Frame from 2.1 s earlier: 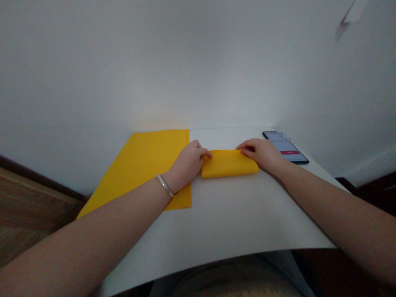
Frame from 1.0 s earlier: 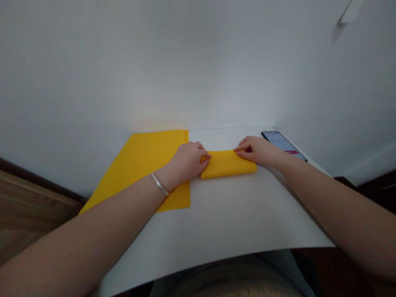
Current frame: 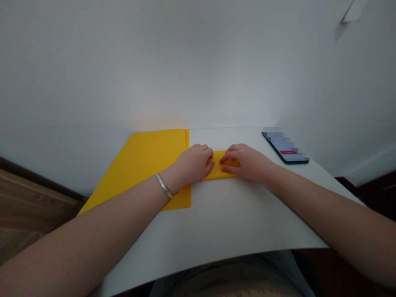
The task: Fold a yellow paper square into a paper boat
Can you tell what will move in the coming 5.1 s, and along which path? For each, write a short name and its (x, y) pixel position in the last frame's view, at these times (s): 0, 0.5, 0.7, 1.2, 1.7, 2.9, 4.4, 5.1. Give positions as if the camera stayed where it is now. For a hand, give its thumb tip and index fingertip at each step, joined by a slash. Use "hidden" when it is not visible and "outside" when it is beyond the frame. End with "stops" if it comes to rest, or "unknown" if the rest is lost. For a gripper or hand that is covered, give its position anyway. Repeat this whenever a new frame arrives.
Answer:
yellow paper square: (223, 165) (225, 165) (224, 165) (224, 166) (224, 167) (224, 167) (221, 155) (222, 155)
left hand: (213, 162)/(209, 161) (222, 173)/(217, 159) (222, 177)/(217, 159) (221, 177)/(216, 159) (216, 180)/(216, 158) (201, 183)/(213, 166) (217, 169)/(212, 169) (216, 165)/(214, 164)
right hand: (222, 167)/(221, 164) (222, 172)/(221, 163) (222, 174)/(220, 163) (222, 177)/(220, 163) (226, 179)/(221, 162) (251, 180)/(252, 166) (234, 163)/(231, 162) (238, 161)/(236, 161)

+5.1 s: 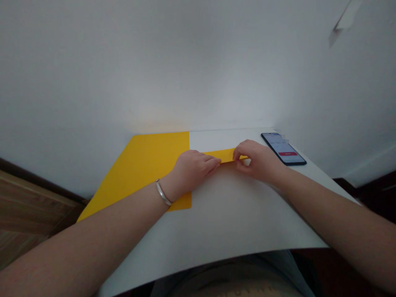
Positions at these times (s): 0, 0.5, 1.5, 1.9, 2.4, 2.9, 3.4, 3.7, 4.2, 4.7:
yellow paper square: (223, 156) (220, 155) (220, 151) (222, 154) (229, 153) (222, 153) (224, 144) (226, 147) (224, 152) (218, 150)
left hand: (218, 166)/(216, 166) (213, 165)/(212, 164) (219, 165)/(218, 165) (207, 160)/(206, 162) (198, 160)/(199, 161) (201, 146)/(201, 152) (203, 160)/(203, 159) (207, 168)/(213, 166) (217, 171)/(216, 163) (206, 159)/(207, 132)
right hand: (239, 162)/(237, 162) (253, 155)/(249, 154) (225, 164)/(227, 165) (234, 161)/(234, 164) (247, 153)/(246, 155) (240, 159)/(237, 161) (241, 154)/(240, 138) (236, 156)/(241, 129) (235, 162)/(237, 130) (237, 158)/(233, 134)

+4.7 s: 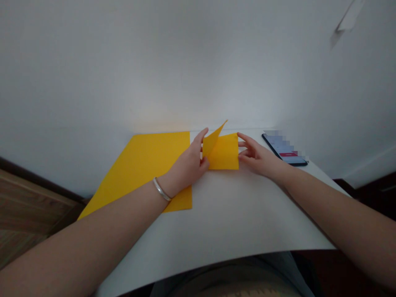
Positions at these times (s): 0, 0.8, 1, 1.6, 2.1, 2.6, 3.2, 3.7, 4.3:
yellow paper square: (220, 149) (211, 149) (211, 150) (220, 156) (220, 157) (222, 157) (225, 162) stops
left hand: (207, 158)/(208, 130) (197, 153)/(203, 140) (198, 154)/(200, 137) (208, 166)/(219, 158) (218, 176)/(220, 155) (218, 176)/(224, 164) (220, 178)/(222, 174) (213, 175)/(222, 167) (222, 176)/(222, 166)
right hand: (238, 158)/(234, 134) (235, 178)/(223, 163) (236, 178)/(224, 164) (243, 190)/(237, 170) (243, 185)/(228, 155) (243, 174)/(225, 161) (246, 179)/(234, 180) (240, 167)/(253, 172) (237, 164)/(247, 167)

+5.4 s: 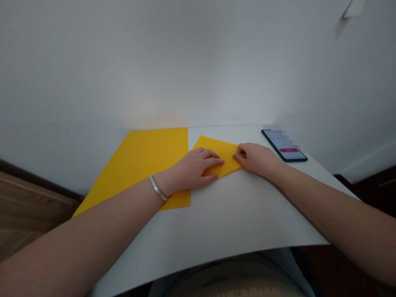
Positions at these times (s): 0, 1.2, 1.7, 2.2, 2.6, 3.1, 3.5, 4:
left hand: (218, 176)/(224, 163) (217, 178)/(225, 178) (213, 180)/(225, 184) stops
right hand: (235, 156)/(240, 158) (236, 165)/(231, 162) (232, 160)/(234, 160) (232, 153)/(235, 158) (231, 154)/(233, 154) stops

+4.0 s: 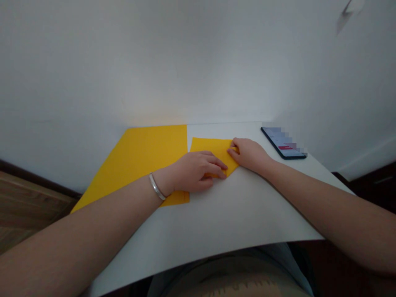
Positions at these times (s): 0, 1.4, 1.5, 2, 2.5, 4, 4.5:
left hand: (210, 178)/(225, 181) (220, 181)/(229, 180) stops
right hand: (230, 150)/(233, 150) (230, 150)/(232, 150) (230, 150)/(232, 149) (231, 164)/(230, 165) (236, 173)/(230, 178) (251, 154)/(255, 157) (255, 149)/(255, 150)

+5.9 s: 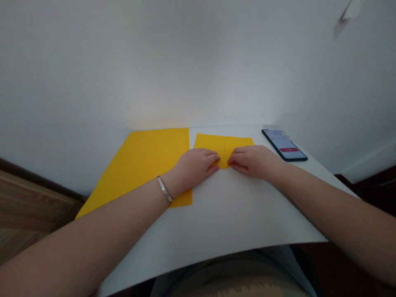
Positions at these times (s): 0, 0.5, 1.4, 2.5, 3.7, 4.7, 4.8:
yellow paper square: (223, 150) (225, 149) (223, 146) (219, 146) (220, 144) (229, 147) (233, 138)
left hand: (219, 167)/(220, 160) (224, 169)/(221, 162) (217, 157)/(215, 160) (206, 154)/(206, 157) (204, 152)/(205, 154) (205, 151)/(206, 153) (203, 147)/(203, 148)
right hand: (233, 164)/(229, 165) (231, 162)/(232, 163) (233, 156)/(233, 158) (257, 141)/(253, 139) (239, 153)/(235, 156) (244, 142)/(243, 130) (245, 141)/(251, 116)

